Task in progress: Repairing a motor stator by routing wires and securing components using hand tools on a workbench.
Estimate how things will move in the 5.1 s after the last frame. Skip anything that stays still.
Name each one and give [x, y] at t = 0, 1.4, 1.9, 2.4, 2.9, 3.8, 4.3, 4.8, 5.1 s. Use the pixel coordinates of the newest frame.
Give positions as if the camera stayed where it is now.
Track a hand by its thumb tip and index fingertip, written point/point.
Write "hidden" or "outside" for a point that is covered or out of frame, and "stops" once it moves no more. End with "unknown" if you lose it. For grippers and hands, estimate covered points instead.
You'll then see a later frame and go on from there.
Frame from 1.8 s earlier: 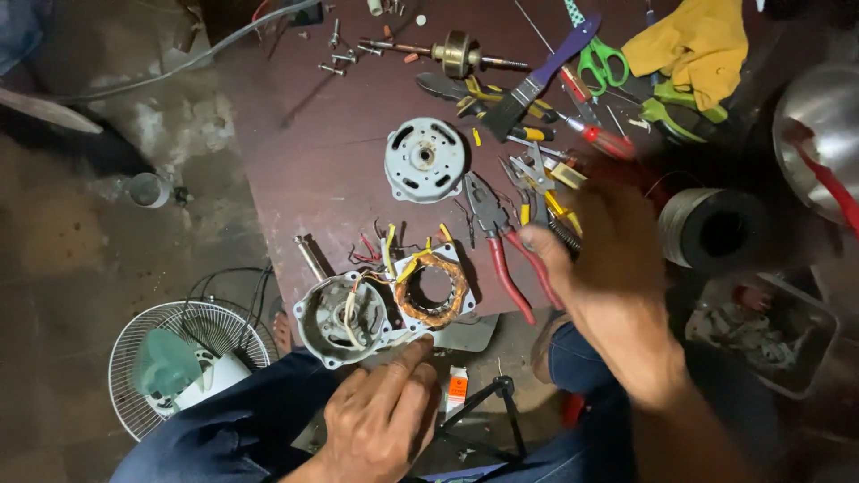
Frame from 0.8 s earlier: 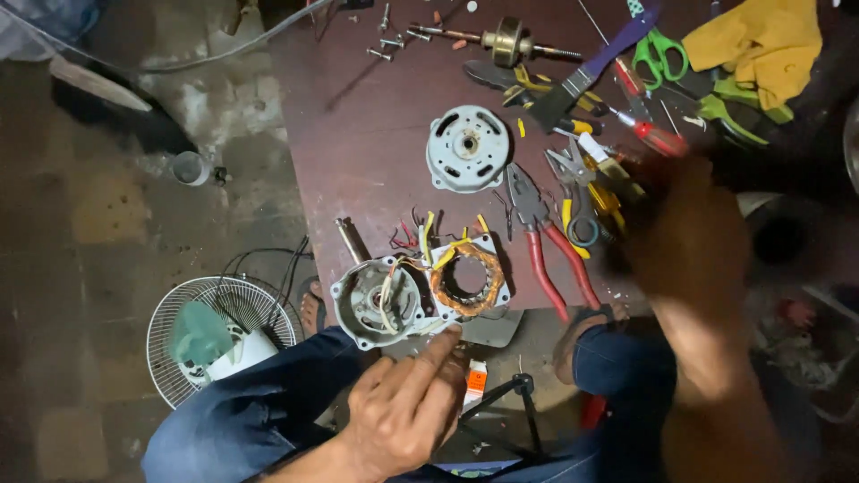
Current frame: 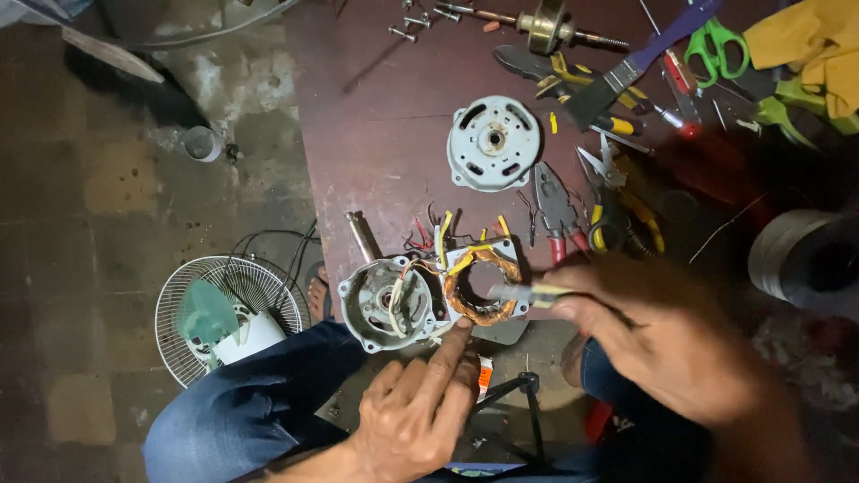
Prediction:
yellow utility knife: [548, 294] [552, 305] [556, 304] [557, 303] [548, 302] [514, 313] [522, 304] [526, 294] [530, 293]
left hand: [472, 367]/[458, 370] [473, 360]/[451, 377] [469, 363]/[452, 368] [461, 362]/[443, 380] [475, 370]/[458, 366] [460, 346]/[453, 340] [472, 327]/[467, 332] [445, 314]/[455, 321] [432, 318]/[414, 317]
right hand: [556, 306]/[534, 290] [523, 306]/[541, 301] [525, 308]/[532, 289] [533, 310]/[538, 292] [510, 332]/[514, 293] [497, 321]/[508, 328] [495, 313]/[494, 317] [496, 309]/[497, 323] [495, 307]/[486, 317]

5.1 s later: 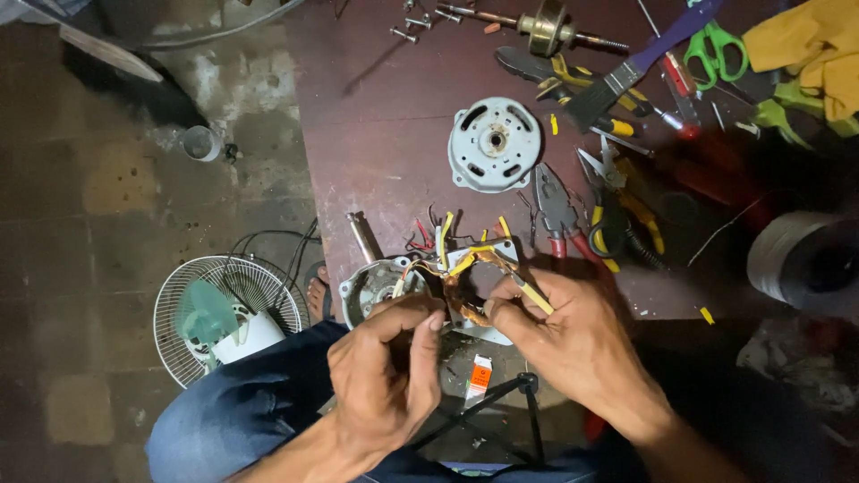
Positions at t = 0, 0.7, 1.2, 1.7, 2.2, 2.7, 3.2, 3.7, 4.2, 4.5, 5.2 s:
yellow utility knife: [533, 295] [532, 305] [536, 310] [530, 313] [528, 308] [528, 307] [528, 304] [531, 307] [560, 320] [531, 343] [558, 205]
left hand: [436, 320]/[419, 319] [475, 320]/[452, 316] [473, 322]/[451, 324] [477, 331]/[449, 350] [476, 333]/[461, 343] [468, 351]/[442, 393] [472, 361]/[462, 361] [470, 350]/[454, 370] [481, 355]/[452, 367] [454, 361]/[443, 363] [359, 257]/[352, 249]
right hand: [498, 309]/[488, 319] [498, 295]/[485, 293] [496, 308]/[489, 313] [482, 330]/[479, 293] [496, 304]/[496, 305] [493, 297]/[490, 302] [495, 300]/[496, 303] [499, 302]/[500, 313] [511, 317]/[504, 314] [501, 348]/[484, 330] [575, 222]/[583, 183]

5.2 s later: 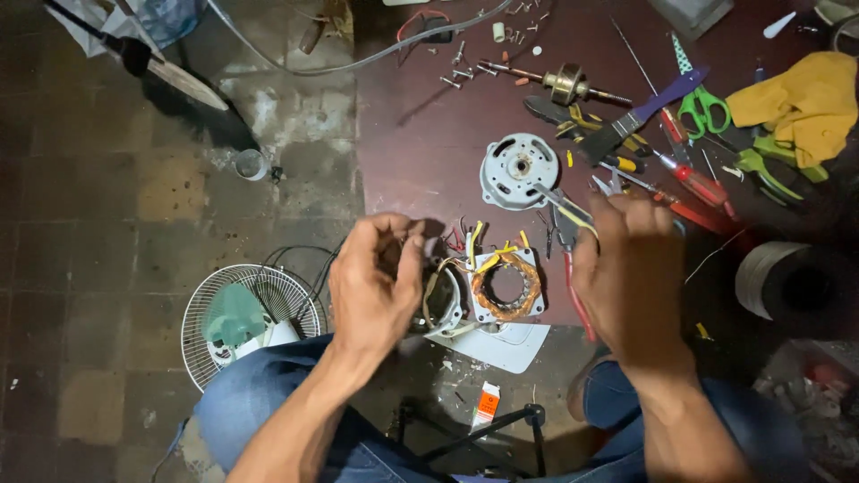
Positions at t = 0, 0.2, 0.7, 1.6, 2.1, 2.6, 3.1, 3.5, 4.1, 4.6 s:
left hand: [412, 241]/[407, 235] [432, 233]/[425, 216] [453, 229]/[443, 213] [444, 227]/[451, 212] [441, 251]/[454, 222] [450, 245]/[461, 211] [463, 250]/[464, 208] [468, 259]/[468, 217] [473, 261]/[471, 216] [459, 251]/[465, 221]
right hand: [588, 229]/[595, 197] [556, 223]/[561, 209] [561, 221]/[565, 216] [564, 227]/[568, 219] [562, 225]/[564, 219] [559, 226]/[564, 220] [559, 229]/[566, 224] [488, 267]/[499, 249] [480, 264]/[490, 258] [490, 281]/[492, 275]

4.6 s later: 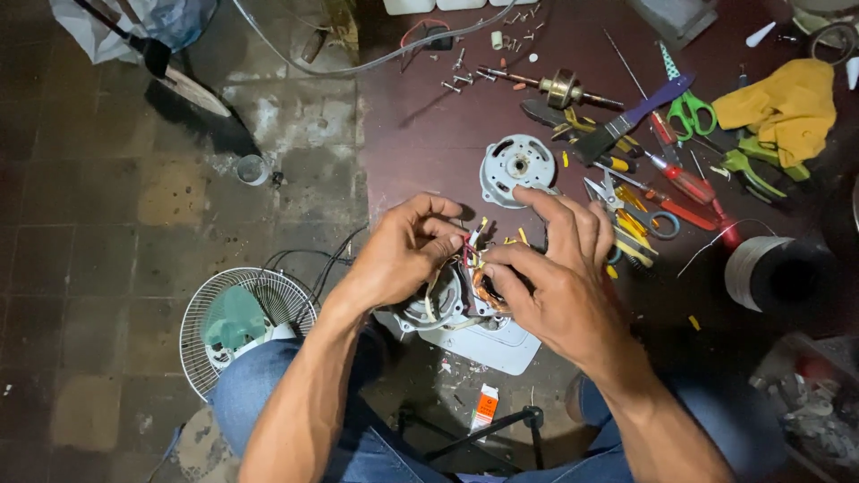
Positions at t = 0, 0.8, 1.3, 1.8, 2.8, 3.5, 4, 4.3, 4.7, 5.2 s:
left hand: [458, 245]/[464, 217] [482, 277]/[486, 256] [479, 272]/[484, 266] [493, 283]/[492, 273] [471, 275]/[463, 274] [471, 280]/[466, 281] [475, 281]/[470, 285] [477, 283]/[475, 285] [471, 283]/[472, 284] [479, 284]/[480, 281]
right hand: [489, 272]/[490, 266] [494, 288]/[496, 279] [504, 285]/[507, 286] [511, 286]/[512, 290] [497, 296]/[501, 295] [511, 284]/[514, 289] [513, 294]/[510, 298] stops

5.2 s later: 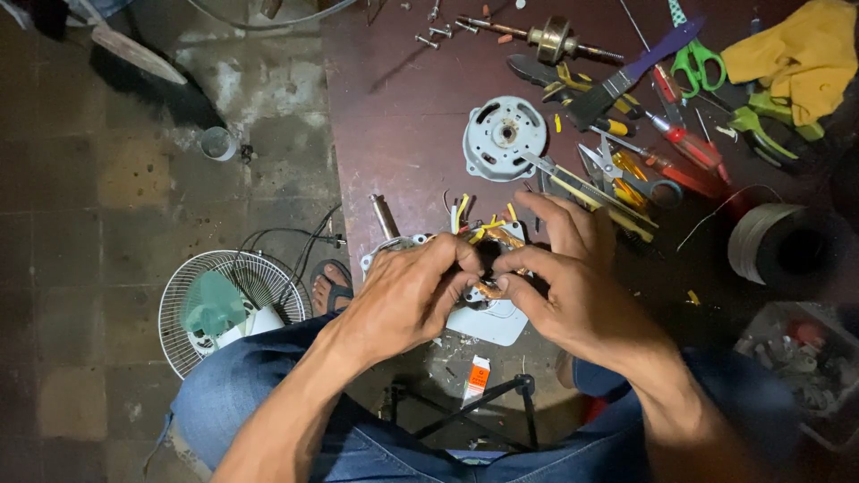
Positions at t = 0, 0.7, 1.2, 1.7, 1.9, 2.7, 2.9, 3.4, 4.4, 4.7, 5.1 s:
left hand: [465, 273]/[466, 270] [474, 277]/[474, 262] [474, 275]/[470, 273] [477, 275]/[468, 265] [468, 265]/[469, 240] [476, 275]/[472, 243] [480, 272]/[475, 255] [470, 276]/[473, 252] [472, 268]/[474, 233] [475, 267]/[472, 241] [475, 269]/[481, 231]

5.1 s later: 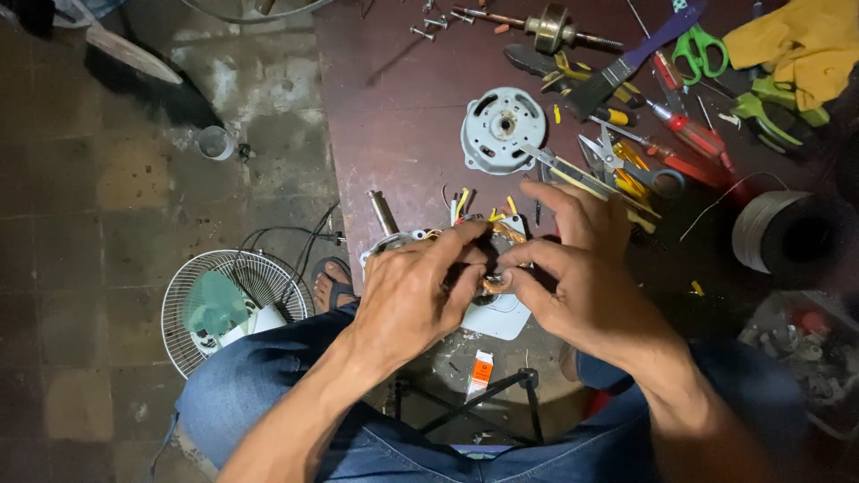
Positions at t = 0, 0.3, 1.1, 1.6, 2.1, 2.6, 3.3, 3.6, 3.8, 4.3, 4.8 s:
left hand: [475, 263]/[480, 225] [471, 267]/[484, 227] [477, 269]/[489, 228] [478, 275]/[488, 226] [478, 276]/[487, 234] [481, 277]/[485, 234] [489, 280]/[472, 247] [486, 278]/[474, 256] stops
right hand: [510, 276]/[511, 269] [511, 275]/[512, 279] [505, 274]/[508, 278] [516, 277]/[507, 280] [506, 278]/[507, 287] [512, 288]/[517, 274] [520, 291]/[513, 288] [515, 279]/[522, 281] [508, 283]/[523, 276] [529, 288]/[523, 287] [530, 324]/[505, 289]

